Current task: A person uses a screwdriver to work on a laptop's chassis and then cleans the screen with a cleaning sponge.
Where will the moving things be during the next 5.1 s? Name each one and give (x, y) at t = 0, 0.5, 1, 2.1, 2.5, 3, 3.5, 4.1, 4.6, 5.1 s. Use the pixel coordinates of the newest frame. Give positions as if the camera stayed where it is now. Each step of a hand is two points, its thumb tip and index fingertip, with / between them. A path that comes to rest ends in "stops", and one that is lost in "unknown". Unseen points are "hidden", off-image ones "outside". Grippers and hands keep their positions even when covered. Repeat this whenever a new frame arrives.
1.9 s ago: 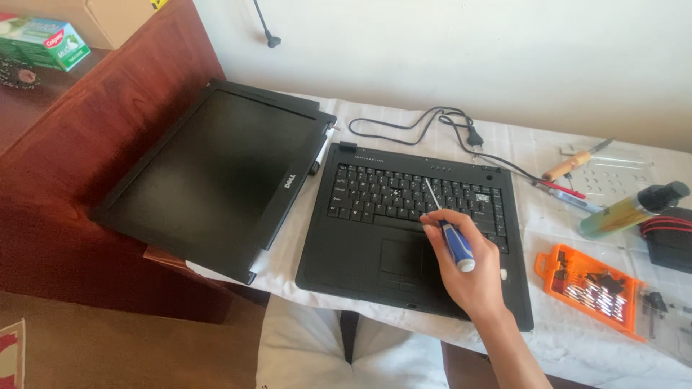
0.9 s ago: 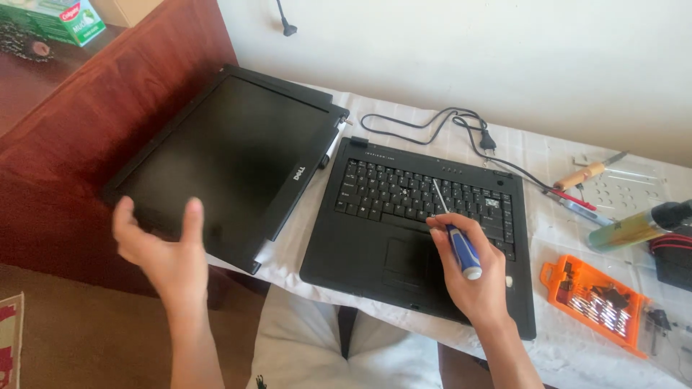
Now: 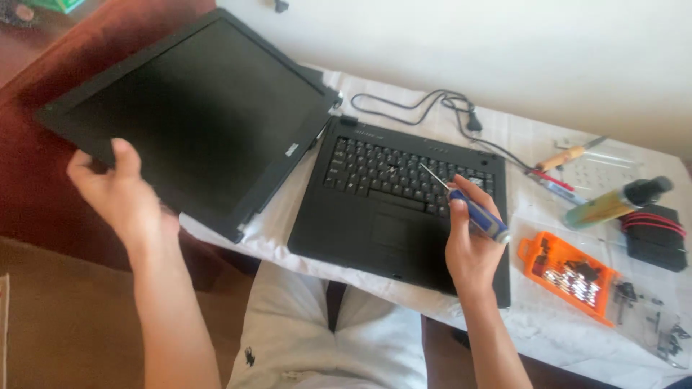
black Dell laptop screen: (200, 119) (269, 33) (499, 35) (457, 51) (460, 47) (458, 52) (457, 46) (459, 40) stops
blue-handled screwdriver: (476, 214) (611, 136) (612, 125) (575, 119) (573, 116) (565, 118) (561, 118) (560, 119) (589, 133) (629, 143)
left hand: (125, 146)/(97, 142) (107, 47)/(104, 31) outside (345, 12)/outside (353, 5)/outside (358, 8)/outside (358, 3)/outside (344, 15)/(347, 17) (516, 189)/(499, 190) (528, 286)/(512, 273)
right hand: (461, 197)/(458, 181) (596, 119)/(574, 119) (585, 110)/(586, 138) (550, 108)/(548, 122) (549, 107)/(547, 121) (543, 109)/(543, 118) (538, 111)/(539, 125) (542, 110)/(541, 113) (577, 113)/(559, 116) (604, 127)/(577, 138)

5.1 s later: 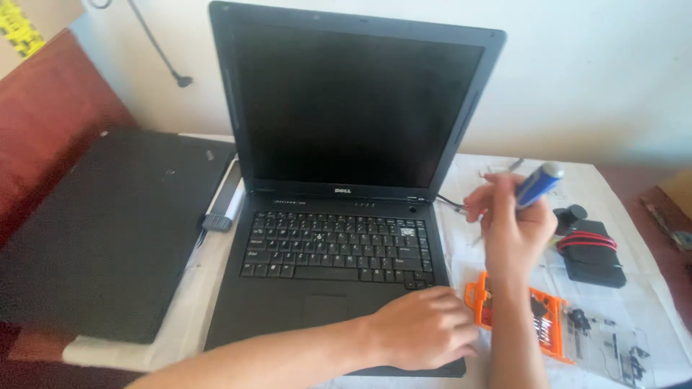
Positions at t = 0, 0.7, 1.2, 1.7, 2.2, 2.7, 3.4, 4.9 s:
blue-handled screwdriver: (530, 191) (534, 366) outside outside outside outside (502, 388) (496, 387)
green spray bottle with black cap: (567, 219) (567, 219) (478, 259) (446, 234) (393, 243) (347, 220) hidden (416, 130)
left hand: (477, 353)/(460, 337) (463, 350)/(487, 346) (478, 374)/(473, 368) (463, 377)/(469, 375) (468, 380)/(474, 378) (468, 374)/(482, 378) (468, 374)/(484, 378) (466, 376)/(494, 382)
right hand: (503, 178)/(483, 190) (583, 232)/(587, 215) (513, 188)/(472, 238) (441, 212)/(457, 246) (396, 226)/(414, 249) (348, 206)/(366, 224) (361, 206)/(372, 218) (419, 105)/(405, 141)

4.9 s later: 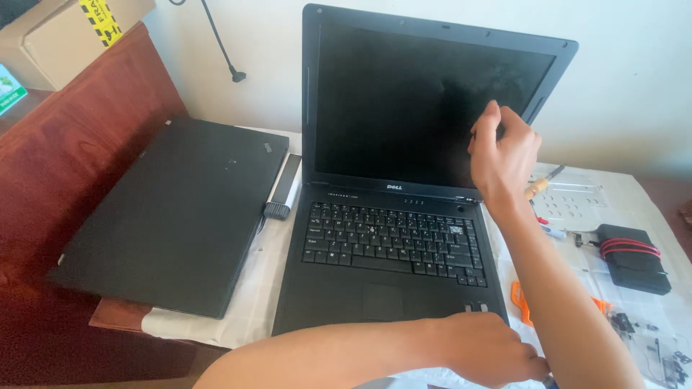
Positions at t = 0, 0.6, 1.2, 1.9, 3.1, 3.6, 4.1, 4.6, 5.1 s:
blue-handled screwdriver: (551, 384) (554, 385) outside (587, 317) (560, 294) (561, 326) (561, 365) (563, 365) outside
green spray bottle with black cap: (500, 132) (541, 206) (605, 249) (564, 231) stops
white and gray cleaning sponge brush: (284, 187) (284, 187) (284, 187) (284, 187) (294, 181) (377, 211) (460, 233) (514, 192) (508, 254)
left hand: (520, 372)/(548, 380) (522, 369)/(531, 372) (522, 365)/(529, 366) (535, 314)/(531, 312) (500, 275)/(506, 281) (504, 303)/(512, 308) (525, 346)/(521, 344) (525, 348)/(522, 348) (520, 365)/(519, 362)
right hand: (495, 109)/(475, 142) (557, 157)/(528, 184) (634, 204)/(589, 226) (572, 213)/(579, 195) (294, 212)/(289, 197) (428, 206)/(427, 213) (471, 234)/(479, 230) (497, 206)/(502, 196) (497, 269)/(497, 248)

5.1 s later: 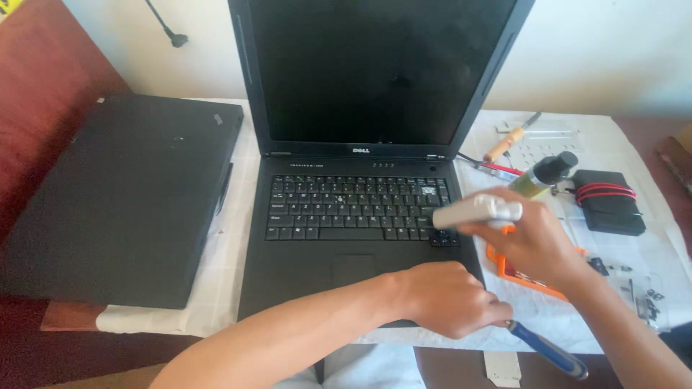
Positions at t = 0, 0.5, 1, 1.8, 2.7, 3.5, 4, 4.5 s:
blue-handled screwdriver: (535, 343) (520, 377) (527, 375) (527, 370) (533, 321) (529, 326) stops
white and gray cleaning sponge brush: (476, 212) (471, 216) (464, 205) (440, 209) (400, 197) (361, 174) (368, 211) (344, 200)
left hand: (491, 322)/(491, 319) (490, 357)/(500, 356) (488, 351)/(496, 351) (487, 357)/(502, 352) (497, 314)/(500, 317) (492, 315)/(503, 319) (502, 314)/(507, 319) (508, 319)/(516, 316)
right hand: (466, 229)/(465, 206) (466, 227)/(485, 240) (450, 222)/(458, 203) (429, 224)/(447, 215) (392, 213)/(397, 197) (357, 191)/(361, 172) (359, 233)/(365, 212) (339, 221)/(348, 199)

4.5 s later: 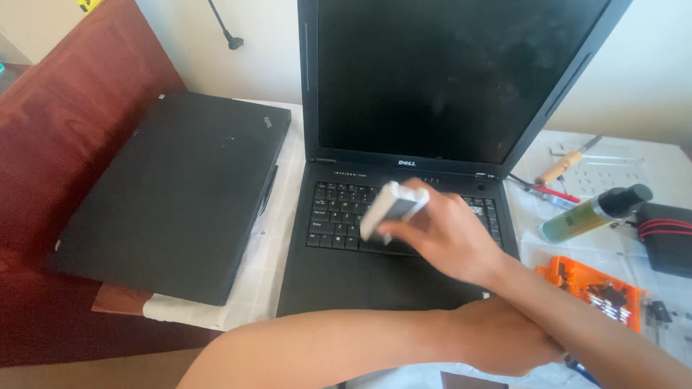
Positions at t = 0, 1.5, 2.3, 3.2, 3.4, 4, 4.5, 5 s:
blue-handled screwdriver: (578, 368) (580, 361) (579, 366) (473, 187) (396, 117) (284, 148) (298, 163) (298, 163)
white and gray cleaning sponge brush: (391, 210) (347, 195) (330, 172) outside outside (611, 87) (464, 125) (504, 140)
left hand: (555, 355)/(563, 352) (548, 345)/(561, 343) (554, 349)/(567, 343) (434, 199)/(448, 194) (366, 171)/(362, 146) (287, 190)/(277, 163) (451, 170)/(444, 118) (508, 158)/(512, 128)
right hand: (384, 231)/(395, 210) (342, 214)/(347, 193) (325, 193)/(331, 173) outside outside (587, 78)/(623, 66) (447, 140)/(460, 105) (596, 112)/(548, 110)

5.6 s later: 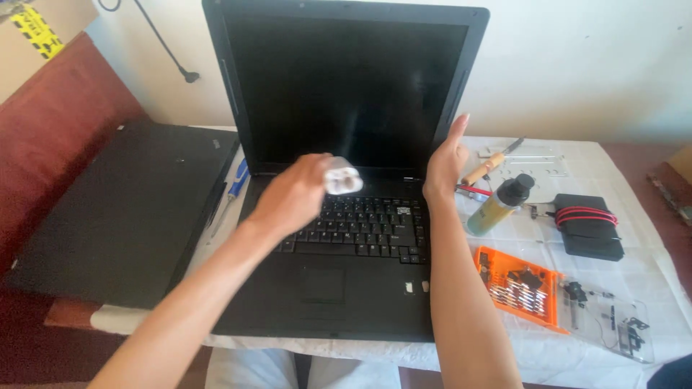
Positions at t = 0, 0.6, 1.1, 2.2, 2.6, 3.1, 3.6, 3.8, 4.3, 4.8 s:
white and gray cleaning sponge brush: (342, 176) (226, 100) (236, 114) (478, 64) (419, 185) (457, 81) (435, 87) (426, 98) (422, 74) (395, 151)
left hand: (327, 176)/(337, 164) (249, 111)/(218, 88) (260, 119)/(222, 96) (459, 72)/(468, 52) (411, 171)/(433, 170) (440, 78)/(466, 54) (418, 92)/(449, 64) (414, 88)/(434, 62) (399, 82)/(429, 52) (376, 143)/(399, 131)
right hand: (463, 117)/(434, 140) (463, 118)/(440, 139) (474, 101)/(440, 124) (473, 105)/(457, 137) (469, 110)/(435, 138) (472, 112)/(435, 140) (471, 110)/(444, 132) (473, 108)/(454, 140) (473, 107)/(442, 139) (472, 109)/(440, 142)

